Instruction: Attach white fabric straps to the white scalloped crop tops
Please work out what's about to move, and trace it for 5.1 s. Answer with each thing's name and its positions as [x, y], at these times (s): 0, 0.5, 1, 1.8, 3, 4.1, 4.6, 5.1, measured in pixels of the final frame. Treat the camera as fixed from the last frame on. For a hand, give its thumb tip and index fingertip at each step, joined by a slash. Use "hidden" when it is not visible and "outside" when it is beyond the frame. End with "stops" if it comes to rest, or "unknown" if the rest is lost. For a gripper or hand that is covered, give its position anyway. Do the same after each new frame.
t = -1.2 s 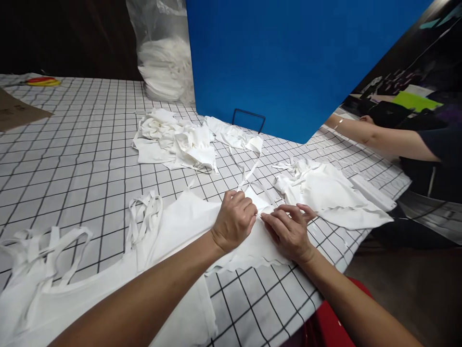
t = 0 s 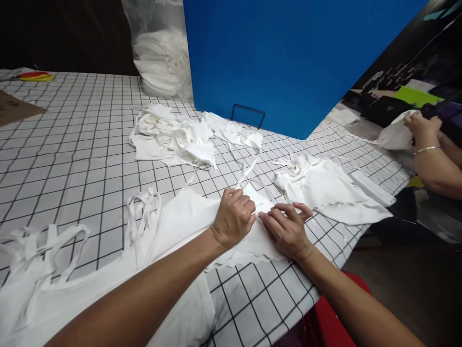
white scalloped crop top: [227, 227] [229, 228] [230, 228] [230, 225] [232, 229] [218, 249] [224, 248] [217, 229]
left hand: [251, 210]/[250, 214] [251, 210]/[250, 215] [252, 211]/[252, 215] [252, 211]/[253, 188] [189, 240]/[196, 214] [31, 339]/[41, 286] [27, 341]/[37, 288] [169, 200]/[169, 190]
right hand: [268, 215]/[260, 218] [268, 215]/[259, 218] [271, 211]/[262, 216] [260, 145]/[268, 157] [278, 233]/[274, 208] [207, 295]/[220, 282] [189, 326]/[163, 285] [193, 171]/[189, 173]

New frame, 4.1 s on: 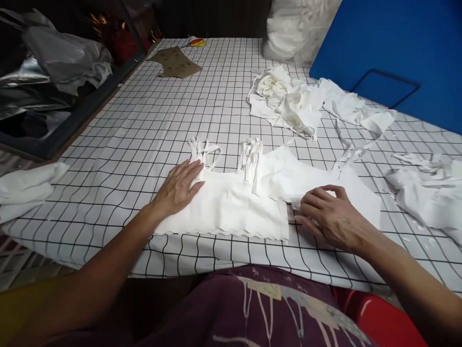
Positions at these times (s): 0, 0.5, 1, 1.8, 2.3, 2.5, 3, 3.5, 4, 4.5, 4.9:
white scalloped crop top: [318, 191] [324, 193] [304, 186] [313, 188] [311, 180] [312, 185] [315, 188] [313, 184] [306, 186] stops
left hand: [202, 184]/[203, 166] [199, 185]/[201, 166] [278, 146]/[277, 140] [294, 137]/[300, 140] [285, 139]/[288, 141] [288, 138]/[290, 134] [322, 163]/[314, 169] unknown
right hand: [293, 217]/[298, 219] [277, 225]/[267, 194] [298, 131]/[290, 134] [295, 143]/[305, 152] [364, 203]/[345, 205] [338, 147]/[325, 153] [340, 142]/[328, 148] [319, 155]/[309, 148] [315, 156]/[312, 160] [306, 163]/[301, 164] [307, 164]/[301, 167]

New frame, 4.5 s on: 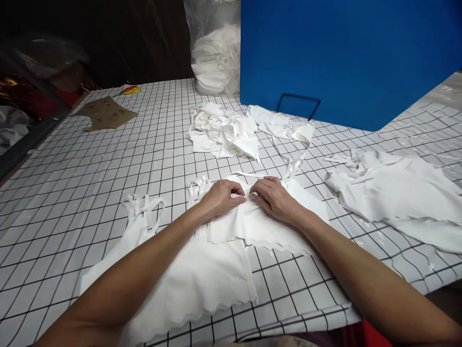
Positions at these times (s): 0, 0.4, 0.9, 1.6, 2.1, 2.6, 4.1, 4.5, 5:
white scalloped crop top: [261, 218] [260, 218] [261, 220] [274, 221] [243, 249] [144, 234] [172, 289] [191, 270] [191, 270]
white scalloped crop top: [242, 135] [242, 135] [242, 135] [242, 135] [242, 135] [242, 135] [242, 135] [237, 135] [278, 229]
left hand: [244, 198]/[244, 199] [244, 198]/[244, 200] [247, 199]/[245, 202] [219, 215]/[208, 217] [134, 164]/[121, 156] [43, 241]/[39, 238] unknown
right hand: [254, 194]/[251, 196] [255, 195]/[252, 199] [249, 196]/[248, 197] [326, 226]/[334, 234] [327, 150]/[329, 150] unknown

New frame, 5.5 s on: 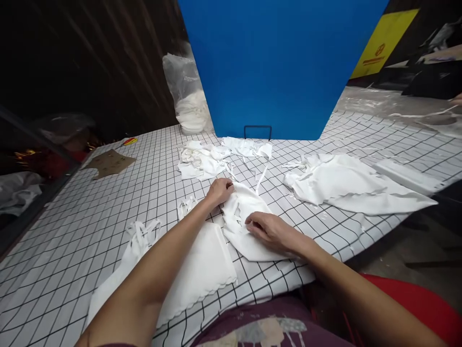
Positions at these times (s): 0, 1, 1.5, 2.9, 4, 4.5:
white scalloped crop top: [249, 224] [252, 204] [249, 200] [274, 181] [265, 203] [264, 208]
left hand: [232, 188]/[234, 188] [217, 170]/[223, 172] [233, 172]/[230, 173] [252, 170]/[256, 175] [223, 217]/[223, 211] [217, 213]/[218, 210]
right hand: [250, 226]/[249, 225] [255, 168]/[262, 174] [247, 184]/[248, 176] [304, 153]/[300, 152] [314, 208]/[314, 203] [312, 207]/[310, 207]

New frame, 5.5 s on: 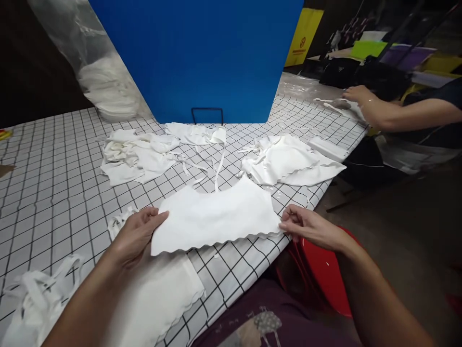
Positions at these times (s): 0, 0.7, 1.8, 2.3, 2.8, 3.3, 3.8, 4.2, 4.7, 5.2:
white scalloped crop top: [217, 216] [216, 218] [238, 157] [169, 107] [196, 229] [204, 232] [197, 232] [196, 233] [199, 229] [195, 229]
left hand: [174, 212]/[162, 219] [168, 225]/[157, 222] [201, 108]/[220, 111] unknown
right hand: [281, 219]/[286, 221] [268, 215]/[278, 221] [245, 194]/[246, 185] [226, 95]/[217, 93] [255, 210]/[249, 215] [212, 166]/[216, 166] [215, 162]/[213, 162] [242, 188]/[246, 193] [230, 190]/[236, 191] [225, 196]/[235, 202]

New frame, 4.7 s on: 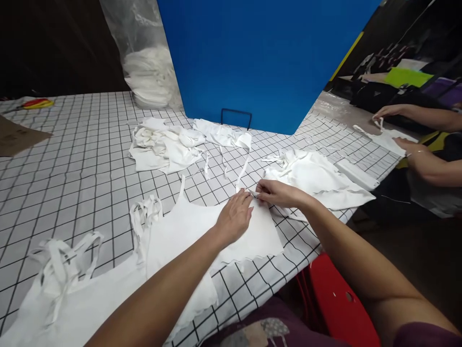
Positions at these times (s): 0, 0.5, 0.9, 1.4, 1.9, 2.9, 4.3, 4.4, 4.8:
white scalloped crop top: [217, 231] [215, 231] [211, 232] [213, 230] [216, 235] [217, 236] [217, 238] [215, 239] [228, 237]
left hand: [252, 208]/[255, 199] [252, 199]/[259, 201] [253, 200]/[253, 205] [251, 197]/[250, 202] [245, 197]/[252, 196] [240, 214]/[240, 216] [244, 225]/[245, 209] [245, 227]/[246, 210] [189, 216]/[195, 213]
right hand: [255, 199]/[260, 200] [251, 204]/[259, 211] [282, 260]/[295, 262] [322, 280]/[306, 282] [287, 182]/[280, 180] [246, 209]/[247, 211] [250, 183]/[250, 173] [249, 183]/[249, 173] [188, 182]/[201, 184]

